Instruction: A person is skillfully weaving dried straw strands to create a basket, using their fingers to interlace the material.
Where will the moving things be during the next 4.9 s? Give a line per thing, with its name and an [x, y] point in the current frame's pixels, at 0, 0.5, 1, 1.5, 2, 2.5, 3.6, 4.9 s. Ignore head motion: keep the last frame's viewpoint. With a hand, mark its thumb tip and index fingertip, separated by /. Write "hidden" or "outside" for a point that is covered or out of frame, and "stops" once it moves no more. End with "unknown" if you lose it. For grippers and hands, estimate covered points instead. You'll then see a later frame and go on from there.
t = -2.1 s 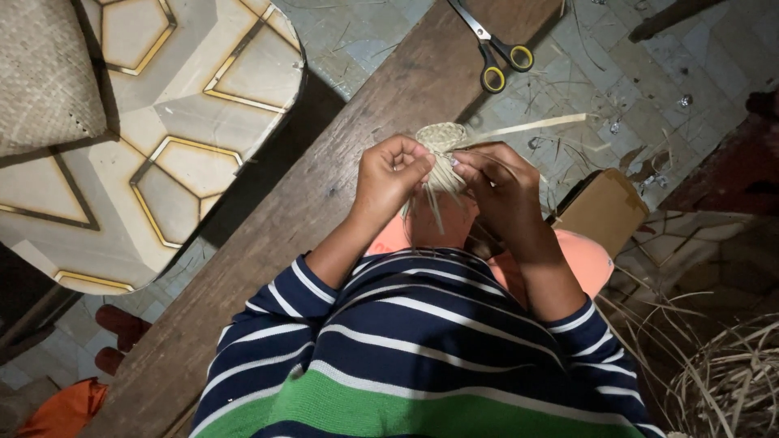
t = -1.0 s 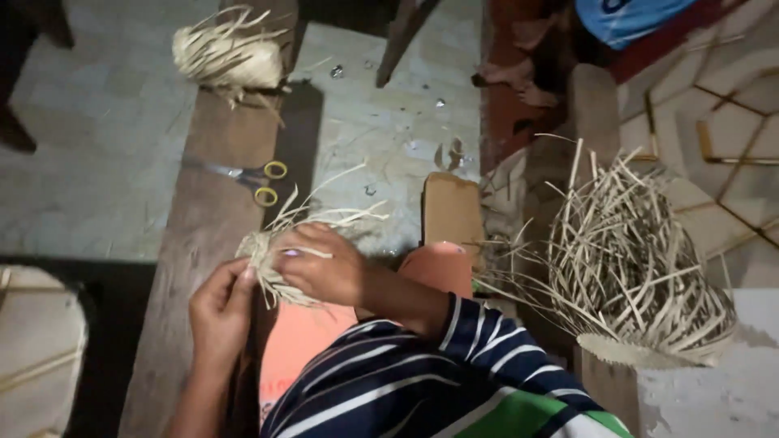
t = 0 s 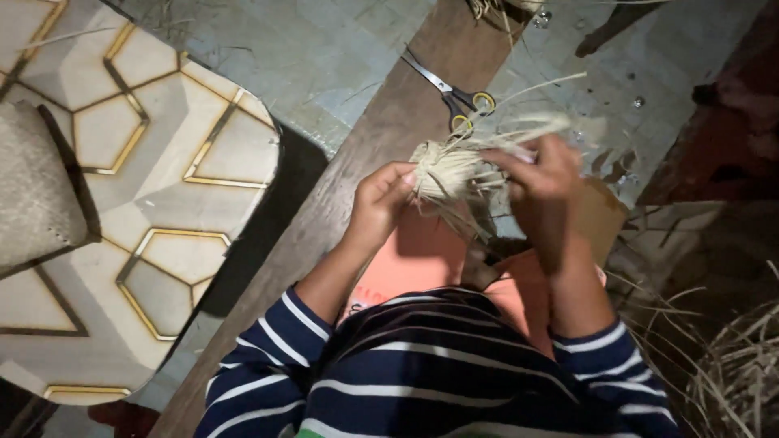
small lilac weaving tool: [521, 153] [521, 167] [521, 179] [524, 169] [528, 154] hidden hidden hidden
left hand: [412, 178]/[424, 167] [424, 190]/[426, 169] [420, 176]/[421, 166] [440, 195]/[435, 169] [433, 178]/[426, 178] [414, 183]/[409, 163] [412, 171]/[411, 164] [417, 180]/[409, 155]
right hand: [501, 155]/[485, 157] [514, 166]/[505, 161] [515, 173]/[512, 162] [483, 193]/[482, 195] [468, 138]/[493, 101] [433, 189]/[462, 148] [458, 234]/[460, 224] [460, 149]/[445, 146]

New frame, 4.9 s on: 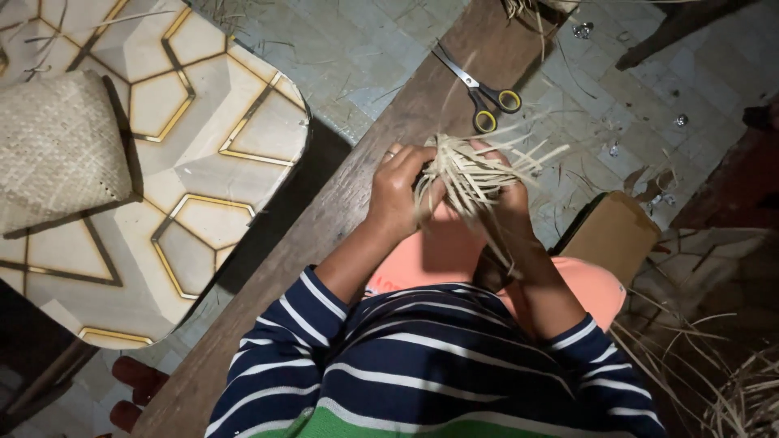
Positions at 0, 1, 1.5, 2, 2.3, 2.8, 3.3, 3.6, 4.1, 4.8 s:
small unfinished woven straw basket: [460, 167] [460, 146] [466, 154] [470, 162] [470, 164] [462, 163] [453, 153] [457, 158] [453, 174] [449, 191]
left hand: [447, 178]/[440, 153] [455, 174]/[450, 158] [466, 192]/[463, 171] [470, 186]/[477, 179] [463, 184]/[472, 175] [469, 185]/[462, 180] [448, 172]/[435, 178] [444, 179]/[439, 182] [453, 180]/[415, 190] [448, 178]/[433, 176]
right hand: [490, 151]/[475, 147] [503, 205]/[516, 201] [478, 182]/[477, 183] [517, 172]/[508, 176] [486, 192]/[494, 185] [472, 200]/[474, 197] [490, 210]/[502, 139] [457, 197]/[483, 135] [446, 204]/[474, 152] [457, 195]/[461, 189]

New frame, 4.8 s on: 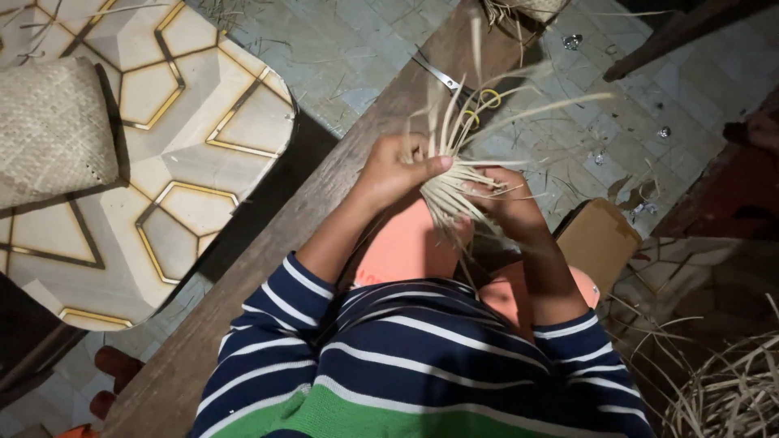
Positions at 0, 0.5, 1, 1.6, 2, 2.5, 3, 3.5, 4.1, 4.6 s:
small unfinished woven straw basket: [450, 180] [449, 181] [427, 166] [425, 161] [430, 159] [429, 160] [431, 161] [430, 163] [436, 160] [436, 157]
left hand: [450, 166]/[435, 165] [433, 172]/[435, 152] [410, 151]/[408, 163] [415, 147]/[417, 157] [422, 171]/[425, 136] [424, 169]/[422, 136] [425, 167]/[420, 138] [432, 172]/[428, 145] stops
right hand: [457, 185]/[461, 180] [459, 181]/[455, 174] [595, 162]/[598, 133] [438, 176]/[430, 167] [446, 167]/[442, 158] [437, 167]/[433, 161] [441, 161]/[438, 159] [436, 161]/[437, 150] [452, 168]/[444, 160] [447, 166]/[440, 155]

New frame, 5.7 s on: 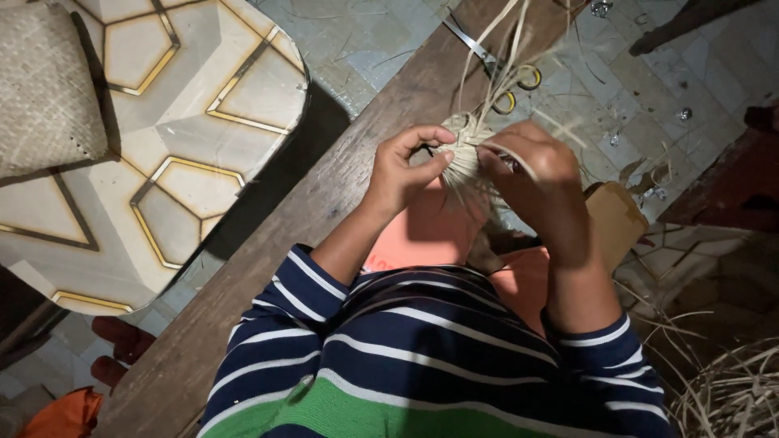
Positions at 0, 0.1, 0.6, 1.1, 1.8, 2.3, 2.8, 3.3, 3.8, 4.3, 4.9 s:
small unfinished woven straw basket: [463, 146] [464, 149] [465, 139] [459, 143] [463, 146] [464, 146] [465, 151] [465, 155] [469, 166] [470, 161] [465, 166]
small lilac weaving tool: [515, 165] [515, 165] [513, 165] [507, 166] [502, 162] [498, 159] hidden hidden hidden hidden hidden
left hand: [455, 160]/[451, 137] [455, 161]/[453, 141] [456, 154]/[449, 135] [457, 156]/[451, 135] [459, 159]/[455, 139] [460, 158]/[453, 138] [456, 162]/[452, 139] [457, 164]/[452, 133] [455, 167]/[448, 123] [450, 163]/[451, 124] [455, 159]/[453, 116]
right hand: [474, 155]/[474, 149] [485, 154]/[484, 154] [482, 153]/[486, 151] [475, 150]/[478, 144] [470, 160]/[472, 154] [485, 152]/[477, 147] [480, 165]/[486, 142] [466, 164]/[473, 139] [475, 140]/[475, 135] [575, 81]/[607, 58] [468, 143]/[459, 130]

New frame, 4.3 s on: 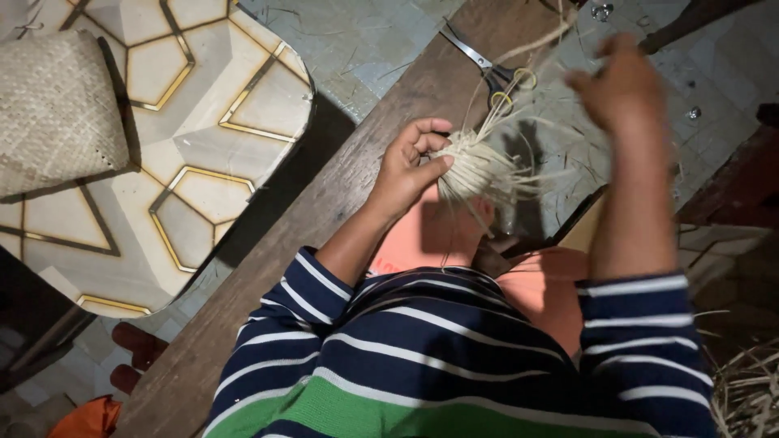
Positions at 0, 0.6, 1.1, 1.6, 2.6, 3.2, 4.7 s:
small unfinished woven straw basket: [467, 163] [463, 168] [457, 155] [461, 152] [461, 155] [448, 160] [449, 159]
left hand: [448, 166]/[448, 127] [453, 162]/[450, 119] [451, 154]/[442, 115] [452, 152]/[444, 118] [450, 155]/[448, 130] [436, 143]/[433, 125] [447, 136]/[446, 123]
right hand: [572, 81]/[604, 58] [464, 145]/[455, 133] [475, 163]/[475, 143] [477, 154]/[475, 144] [487, 155]/[484, 160] [458, 156]/[458, 148] [461, 146]/[455, 139]

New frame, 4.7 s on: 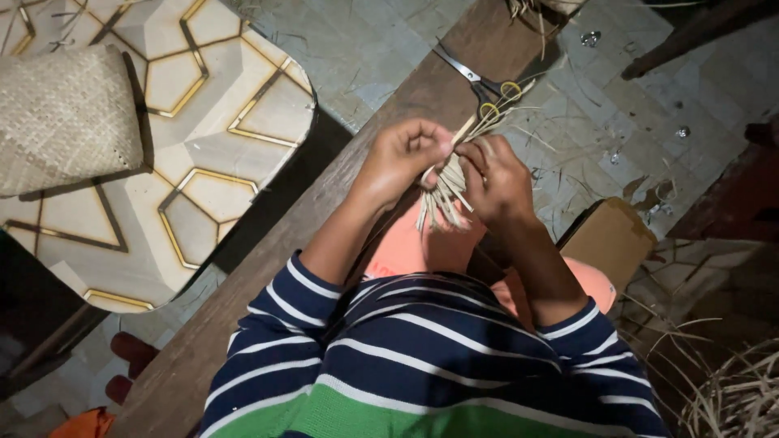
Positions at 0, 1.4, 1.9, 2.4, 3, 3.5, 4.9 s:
small unfinished woven straw basket: [448, 170] [442, 172] [433, 174] stops
small lilac weaving tool: hidden [472, 169] [458, 170] [443, 171] [444, 173] [443, 174] [466, 186]
left hand: [447, 148]/[446, 136] [429, 167]/[433, 162] [420, 171]/[417, 171] [412, 175]/[412, 174] [409, 176]/[411, 174] [411, 177]/[413, 177] [426, 183]/[414, 152]
right hand: [460, 158]/[454, 151] [451, 180]/[454, 158] [446, 174]/[443, 163] [442, 172]/[442, 166] [444, 175]/[442, 167] [443, 172]/[440, 166] [444, 181]/[443, 174]

